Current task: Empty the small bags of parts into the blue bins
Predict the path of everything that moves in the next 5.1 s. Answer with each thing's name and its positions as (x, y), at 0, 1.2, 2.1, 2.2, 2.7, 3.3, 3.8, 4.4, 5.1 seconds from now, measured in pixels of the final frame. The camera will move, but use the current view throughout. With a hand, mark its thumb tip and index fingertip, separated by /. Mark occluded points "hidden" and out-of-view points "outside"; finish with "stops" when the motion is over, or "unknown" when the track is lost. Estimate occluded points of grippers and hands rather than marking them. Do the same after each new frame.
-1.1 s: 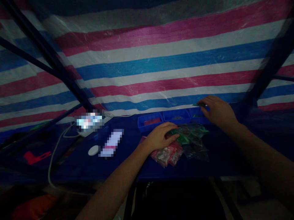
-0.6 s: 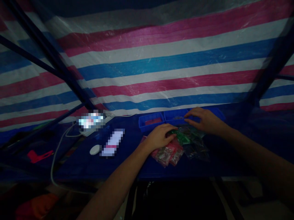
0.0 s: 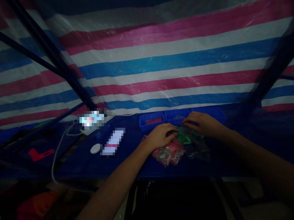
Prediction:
small clear plastic bag: hidden (176, 126) (175, 121) (176, 119) (177, 121) (177, 123) stops
left hand: (177, 135)/(180, 132) (175, 125)/(176, 124) (173, 123)/(171, 115) (171, 122)/(171, 116) (171, 125)/(172, 119) (177, 127)/(176, 116) (174, 128)/(175, 118) (175, 129)/(175, 119) (176, 127)/(175, 118)
right hand: (187, 125)/(183, 124) (178, 126)/(177, 124) (181, 118)/(180, 116) (184, 117)/(182, 115) (188, 122)/(185, 120) (181, 120)/(182, 117) (179, 125)/(177, 120) (177, 126)/(176, 120) (178, 123)/(178, 119)

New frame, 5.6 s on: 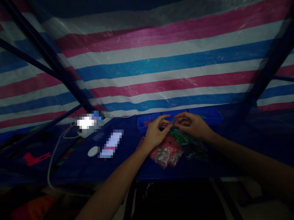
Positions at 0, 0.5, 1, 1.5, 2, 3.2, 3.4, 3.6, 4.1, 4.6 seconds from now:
small clear plastic bag: (173, 123) (172, 126) (173, 124) (161, 119) (163, 122) (170, 121) (170, 121) (170, 121) (170, 123) (171, 125)
left hand: (173, 126)/(171, 116) (173, 131)/(171, 119) (172, 127)/(170, 121) (160, 116)/(160, 111) (165, 119)/(165, 117) (170, 124)/(166, 117) (169, 122)/(168, 119) (168, 121)/(169, 120) (168, 122)/(168, 122) (170, 123)/(173, 123)
right hand: (176, 126)/(175, 119) (175, 130)/(173, 121) (176, 126)/(175, 119) (170, 141)/(162, 140) (167, 142)/(163, 143) (177, 121)/(173, 117) (177, 121)/(173, 117) (176, 121)/(173, 118) (176, 125)/(174, 123) (176, 125)/(173, 123)

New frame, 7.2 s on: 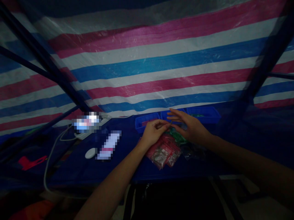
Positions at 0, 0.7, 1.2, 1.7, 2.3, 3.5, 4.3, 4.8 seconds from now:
left hand: (171, 126)/(170, 125) (170, 124)/(170, 123) (170, 125)/(172, 124) (170, 124)/(172, 123) (171, 126)/(172, 123) (165, 120)/(162, 112) (162, 120)/(163, 113) (166, 122)/(168, 117)
right hand: (174, 127)/(169, 110) (175, 124)/(173, 114) (175, 124)/(173, 114) (176, 122)/(173, 120) (177, 123)/(173, 120) (176, 121)/(171, 119) (170, 168)/(157, 160) (168, 156)/(164, 157)

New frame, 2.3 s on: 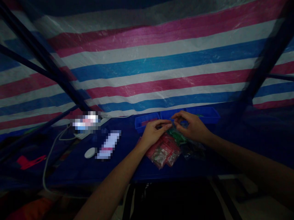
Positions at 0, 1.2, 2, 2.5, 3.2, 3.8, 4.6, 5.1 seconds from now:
red bag of metal parts: (159, 156) (159, 156) (159, 156) (159, 156) (159, 157) (157, 157) (165, 135) (166, 127)
left hand: (171, 126)/(172, 123) (164, 120)/(162, 112) (162, 120)/(163, 113) (166, 122)/(168, 117) (168, 125)/(172, 124) (168, 125)/(172, 125) (168, 126)/(173, 125) (169, 126)/(166, 116)
right hand: (176, 123)/(173, 120) (176, 121)/(170, 119) (169, 168)/(157, 160) (168, 156)/(163, 157) (167, 154)/(162, 152) (167, 160)/(159, 160) (174, 125)/(173, 125) (173, 127)/(172, 120)

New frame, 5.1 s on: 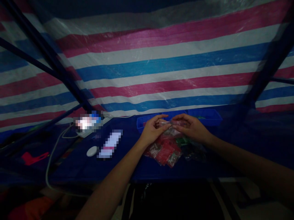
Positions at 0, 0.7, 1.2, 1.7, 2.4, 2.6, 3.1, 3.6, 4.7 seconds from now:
red bag of metal parts: (168, 128) (171, 119) (175, 124) (171, 126) (172, 126) (171, 126) (169, 124) (168, 124) (169, 121)
left hand: (170, 127)/(168, 117) (168, 124)/(165, 117) (171, 127)/(168, 118) (171, 126)/(171, 124) (168, 121)/(170, 128) (166, 121)/(167, 120) (173, 127)/(173, 125) (171, 126)/(171, 123) (169, 123)/(171, 120)
right hand: (175, 128)/(174, 121) (177, 122)/(179, 117) (179, 120)/(180, 114) (176, 125)/(176, 120) (178, 120)/(177, 120) (178, 119)/(177, 119) (176, 124)/(172, 123) stops

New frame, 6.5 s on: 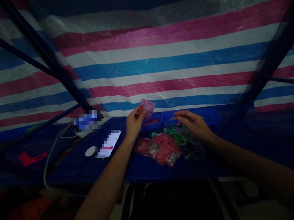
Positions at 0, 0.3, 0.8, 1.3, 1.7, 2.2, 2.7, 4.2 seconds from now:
red bag of metal parts: (147, 109) (148, 111) (152, 119) (154, 121) hidden hidden hidden hidden
green bag of parts: (177, 136) (177, 136) (177, 136) (177, 136) (177, 136) (176, 136) (174, 134) (169, 128)
left hand: (146, 111)/(143, 106) (145, 114)/(145, 109) (148, 120)/(153, 117) (151, 121)/(154, 123) (158, 124)/(157, 124) (159, 124)/(159, 115) (169, 131)/(170, 121) (175, 131)/(173, 119)
right hand: (178, 119)/(175, 115) (177, 120)/(175, 117) (175, 123)/(173, 120) (175, 124)/(173, 123) (173, 132)/(169, 129) (172, 139)/(166, 136) (174, 132)/(170, 130) (174, 124)/(174, 121)

